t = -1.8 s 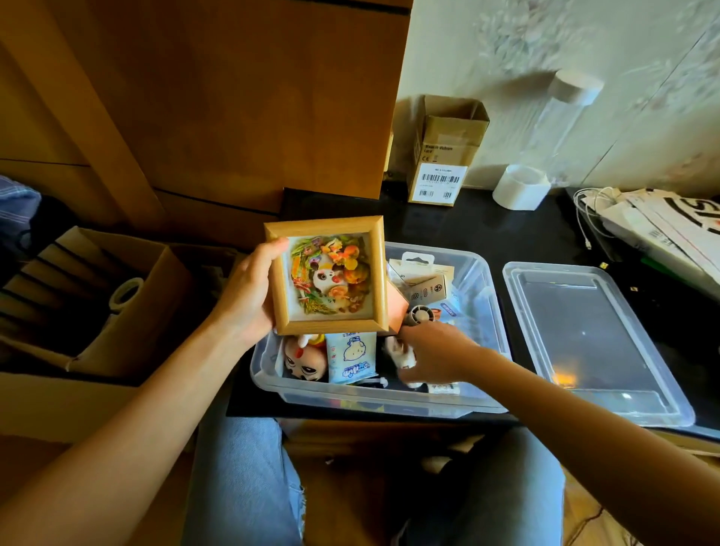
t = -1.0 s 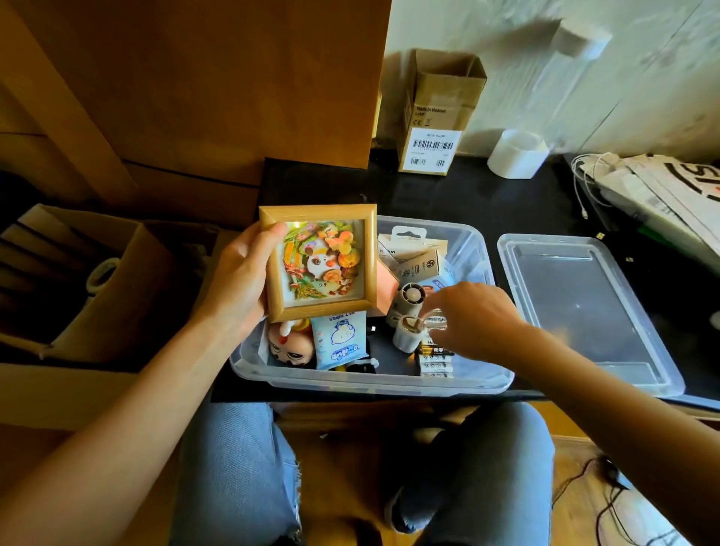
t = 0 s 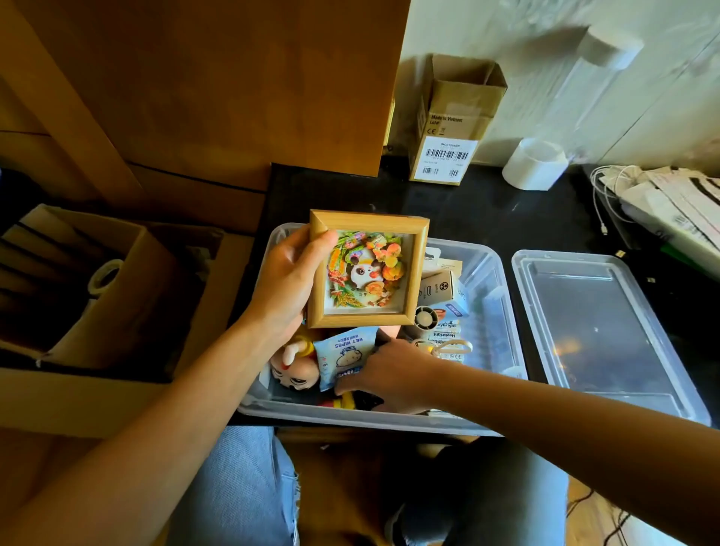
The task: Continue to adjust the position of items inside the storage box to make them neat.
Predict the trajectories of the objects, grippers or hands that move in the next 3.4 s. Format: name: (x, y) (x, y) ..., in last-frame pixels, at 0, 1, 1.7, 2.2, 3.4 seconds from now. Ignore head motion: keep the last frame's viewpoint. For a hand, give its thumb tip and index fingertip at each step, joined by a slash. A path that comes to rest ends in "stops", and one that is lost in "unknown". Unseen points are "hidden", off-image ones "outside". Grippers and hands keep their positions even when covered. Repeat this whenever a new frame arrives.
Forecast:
wooden picture frame: (367, 270) (368, 266) (356, 257) (382, 335) (399, 398)
light blue wet wipes pack: (344, 356) (329, 359) (331, 367) (364, 355) (364, 355)
left hand: (335, 229)/(344, 221) (334, 224)/(342, 222) (320, 211)/(330, 204) (404, 291)/(416, 272) (379, 401)/(375, 403)
right hand: (359, 404)/(327, 381) (374, 381)/(349, 376) (367, 379)/(359, 378) (448, 372)/(429, 375) (374, 373)/(376, 378)

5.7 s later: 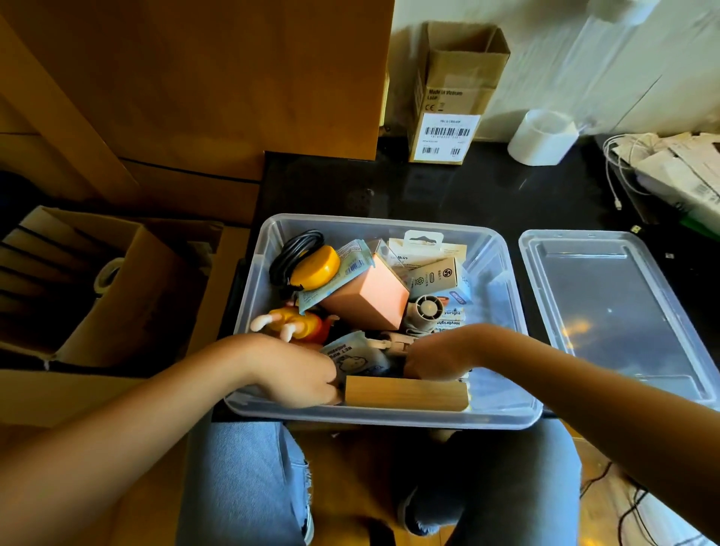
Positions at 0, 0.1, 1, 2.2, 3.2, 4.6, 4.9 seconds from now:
pink rose box with clear lid: (368, 295) (368, 295) (368, 295) (368, 295) (368, 295) (390, 317) (380, 303)
light blue wet wipes pack: (356, 355) (356, 355) (371, 355) (336, 378) stops
small white bottle with loop strap: (394, 343) (395, 342) hidden (413, 363) (410, 358) (424, 350) (424, 350)
round yellow device with coiled black cable: (307, 263) (307, 263) (307, 263) (307, 263) (307, 263) (307, 263) (295, 250)
right hand: (408, 370)/(411, 374) (427, 365)/(414, 369) (407, 369)/(394, 366) (462, 330)/(455, 319) (444, 349)/(445, 334) (448, 317)/(448, 295) (441, 325)/(421, 267)

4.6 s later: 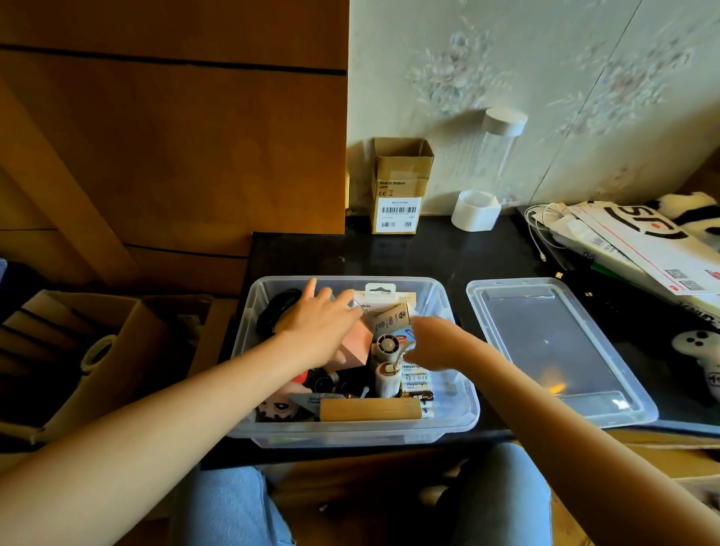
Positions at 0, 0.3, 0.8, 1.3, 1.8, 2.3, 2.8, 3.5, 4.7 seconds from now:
pink rose box with clear lid: (351, 344) (342, 332) (330, 318) (325, 313) (324, 312) (323, 312) (322, 311) (351, 279) (389, 297)
round yellow device with coiled black cable: (278, 313) (277, 299) hidden hidden hidden hidden hidden (286, 317) (328, 336)
flat pale blue packet: hidden hidden hidden (271, 347) (271, 347) (269, 348) (286, 339) (308, 328) hidden
small blue and white Q88 carton: (393, 322) (385, 326) (376, 314) (378, 314) (375, 315) (375, 315) (373, 316) (378, 320) (378, 320)
panda-print packet: hidden hidden hidden hidden hidden hidden hidden (315, 344) (316, 321)
left hand: (343, 348)/(362, 303) (338, 356)/(351, 292) (337, 338)/(326, 271) (333, 331)/(319, 266) (332, 328)/(316, 266) (332, 328)/(315, 266) (332, 329)/(313, 266) (306, 332)/(281, 271) (319, 336)/(311, 302)
right hand: (404, 349)/(404, 332) (398, 356)/(379, 310) (369, 324)/(363, 294) (370, 330)/(357, 296) (358, 325)/(357, 301) (360, 326)/(356, 297) (355, 335)/(353, 297) (362, 306)/(388, 245) (390, 323)/(425, 268)

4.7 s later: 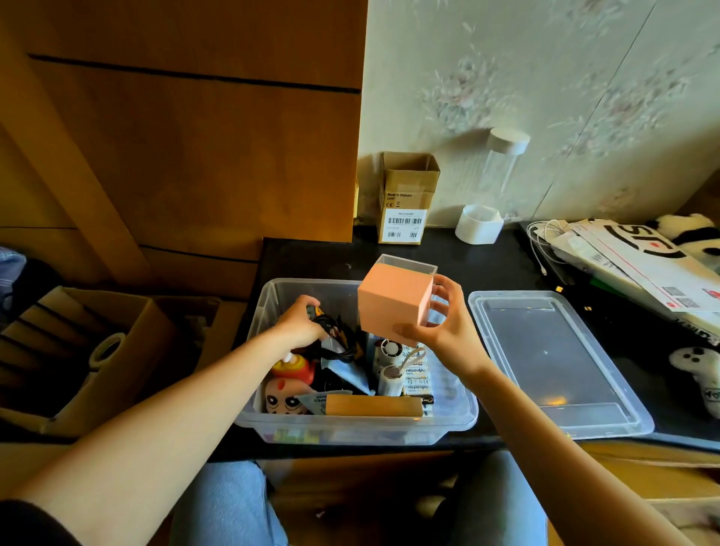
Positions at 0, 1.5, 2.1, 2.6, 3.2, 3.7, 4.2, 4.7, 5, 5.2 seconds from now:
pink rose box with clear lid: (396, 298) (393, 300) (382, 292) (339, 306) (282, 289) (285, 284) (265, 285) (256, 298) (254, 305) (252, 305)
cartoon boy figurine in red shirt: (289, 384) (296, 344) (291, 366) (291, 366) (291, 366) (291, 366) (291, 366) (291, 366) (291, 366) (283, 373)
light blue wet wipes pack: (318, 402) (318, 402) (330, 363) (314, 371) stops
yellow tube with red cap: hidden hidden hidden hidden hidden hidden (327, 338) (332, 305) stops
panda-print packet: (323, 323) (297, 339) stops
left hand: (325, 337)/(319, 304) (284, 369)/(300, 339) (317, 342)/(310, 352) (297, 276)/(308, 303) (272, 292)/(269, 269) (276, 290)/(270, 264) (256, 287)/(252, 265) (233, 287)/(243, 278) (227, 287)/(241, 281) (218, 289)/(238, 281)
right hand: (395, 325)/(430, 274) (395, 325)/(426, 274) (382, 316)/(416, 266) (345, 348)/(365, 278) (304, 369)/(299, 388) (289, 419)/(302, 422) (339, 326)/(345, 323) (358, 300)/(346, 293) (294, 376)/(274, 342) (285, 410)/(263, 351)

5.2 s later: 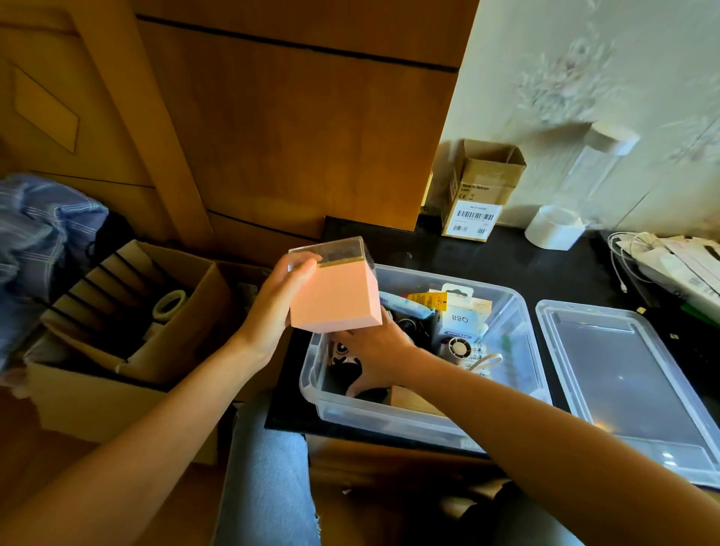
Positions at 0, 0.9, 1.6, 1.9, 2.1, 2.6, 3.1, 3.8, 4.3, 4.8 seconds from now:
pink rose box with clear lid: (335, 286) (350, 331) (329, 287) (334, 293) (338, 309) (357, 324) (364, 335) (359, 364) (357, 393) (355, 396)
cartoon boy figurine in red shirt: (343, 356) hidden (345, 340) (354, 325) (361, 315) (378, 288) (404, 311) (380, 314) (374, 338) (374, 338)
panda-print packet: (384, 328) (384, 328) (384, 328) (384, 328) (384, 328) (384, 328) (384, 328) (384, 328) (384, 328) (413, 334)
left hand: (308, 265)/(322, 259) (342, 306)/(345, 280) (303, 266)/(311, 256) (314, 275)/(318, 258) (324, 288)/(325, 266) (348, 332)/(352, 285) (355, 358)/(377, 282) (380, 367)/(376, 331) (375, 380)/(368, 355) (378, 383)/(366, 362)
right hand: (345, 392)/(327, 331) (355, 369)/(338, 327) (361, 369)/(342, 362) (368, 372)/(367, 367) unknown

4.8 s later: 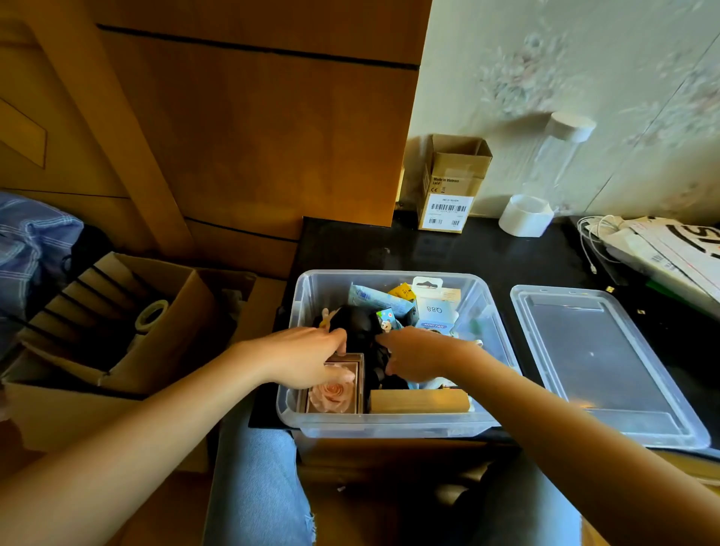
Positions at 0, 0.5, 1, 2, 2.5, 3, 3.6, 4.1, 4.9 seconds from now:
cartoon boy figurine in red shirt: (352, 326) (352, 326) (352, 326) (352, 326) (337, 326) (381, 282) (420, 289) (417, 295) (412, 291)
panda-print packet: (387, 323) (389, 354) stops
left hand: (354, 372)/(343, 353) (361, 378)/(338, 340) (355, 374)/(337, 350) (333, 370)/(327, 366) (343, 406)/(356, 352) (342, 389)/(352, 348) (365, 362)/(354, 350) (363, 355)/(353, 345) (347, 401)/(345, 361)
right hand: (387, 363)/(382, 354) (373, 378)/(368, 384) (375, 380)/(373, 370) (370, 327)/(381, 335) (327, 339)/(355, 318) (382, 260)/(402, 259) (440, 272)/(434, 286) (434, 276)/(424, 280) (432, 272)/(424, 284)

